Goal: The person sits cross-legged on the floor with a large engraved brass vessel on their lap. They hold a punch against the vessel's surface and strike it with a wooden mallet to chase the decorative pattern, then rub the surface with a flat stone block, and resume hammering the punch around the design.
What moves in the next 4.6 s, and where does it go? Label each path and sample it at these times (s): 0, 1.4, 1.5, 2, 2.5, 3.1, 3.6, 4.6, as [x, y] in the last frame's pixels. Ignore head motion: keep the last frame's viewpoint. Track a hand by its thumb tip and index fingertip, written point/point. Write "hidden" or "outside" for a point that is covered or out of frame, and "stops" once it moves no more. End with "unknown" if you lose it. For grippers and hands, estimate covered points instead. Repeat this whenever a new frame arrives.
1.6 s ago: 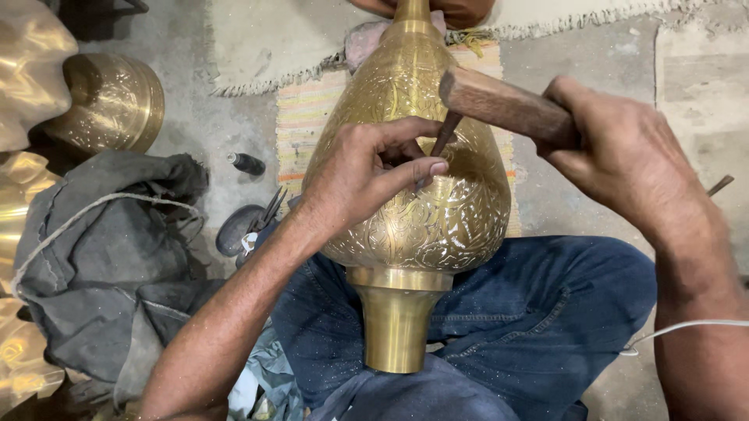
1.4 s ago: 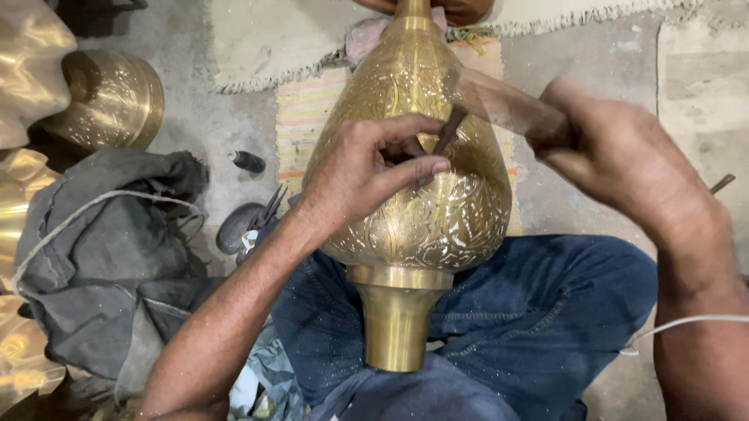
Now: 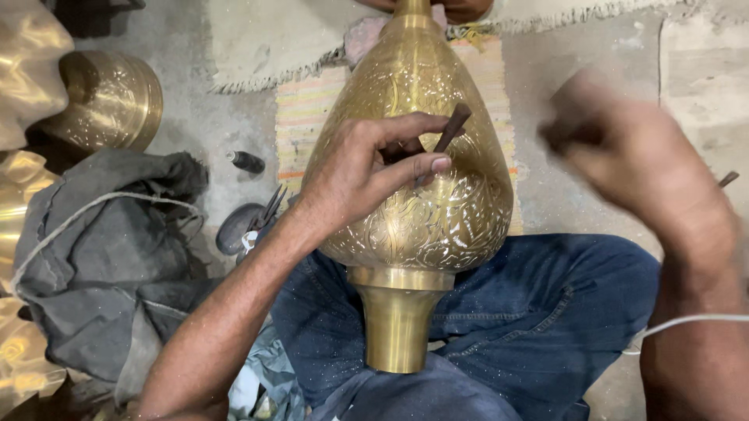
wooden mallet: [573, 111] [509, 82] [514, 82] [644, 49] [588, 64] [619, 59] [606, 64] [546, 94]
dark metal punch: [445, 139] [429, 130] [439, 134] stops
left hand: [441, 167]/[444, 127] [433, 150]/[425, 113] [436, 153]/[437, 114] [439, 159]/[443, 121] [440, 159]/[443, 120] [440, 159]/[444, 122] [437, 158]/[441, 123] [441, 158]/[447, 119]
right hand: [557, 138]/[568, 119] [536, 106]/[538, 73] [535, 110]/[536, 73] [560, 96]/[583, 91] [543, 126]/[562, 95] [561, 112]/[579, 96] [555, 100]/[576, 89] [553, 127]/[561, 112]

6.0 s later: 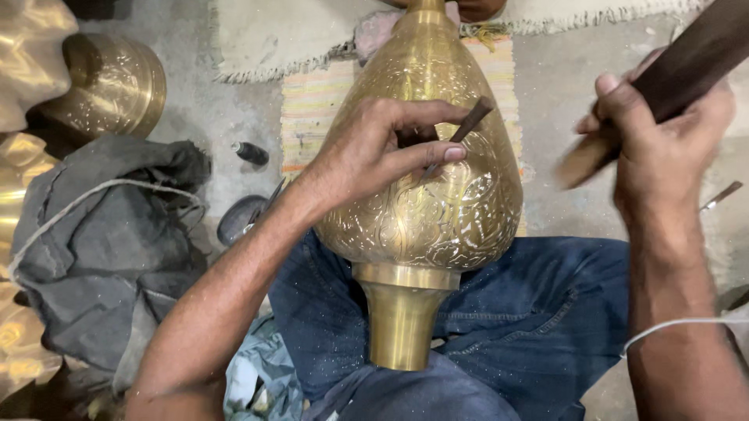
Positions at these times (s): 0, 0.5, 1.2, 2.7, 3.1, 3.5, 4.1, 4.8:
wooden mallet: [667, 84] [549, 115] [550, 115] [557, 110] [517, 104] outside [486, 13] [496, 59]
dark metal punch: [458, 137] [462, 135] [463, 135] [456, 126] [412, 131] [418, 128] stops
left hand: [457, 156]/[467, 116] [459, 158]/[471, 119] [461, 157]/[472, 117] [444, 140]/[452, 105] [427, 148]/[413, 116] [425, 147]/[414, 123] [428, 148]/[416, 124] [430, 151]/[418, 128]
right hand: [594, 89]/[606, 91] [571, 140]/[586, 117] [577, 136]/[582, 128] [578, 157]/[598, 131] [556, 120]/[560, 98] [536, 28]/outside [525, 63]/[536, 24] [550, 64]/[552, 35]

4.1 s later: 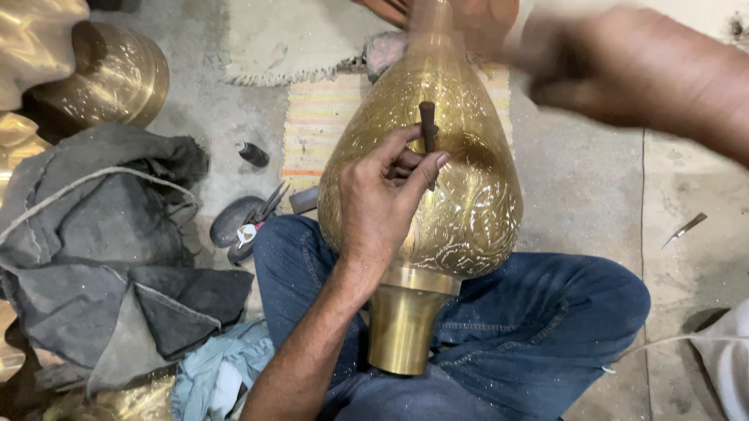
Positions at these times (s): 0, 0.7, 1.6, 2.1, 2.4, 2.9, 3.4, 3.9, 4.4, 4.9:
wooden mallet: [497, 41] [502, 84] [501, 51] [500, 58] [540, 29] [499, 39] [497, 52] [497, 68] [503, 38] [505, 34]
right hand: [531, 88]/[541, 55] [550, 92]/[553, 67] [527, 88]/[523, 56] [539, 85]/[547, 66] [535, 92]/[534, 73] [538, 80]/[544, 59] [545, 82]/[551, 64] [539, 100]/[536, 64] [536, 88]/[549, 73] [539, 86]/[549, 68]

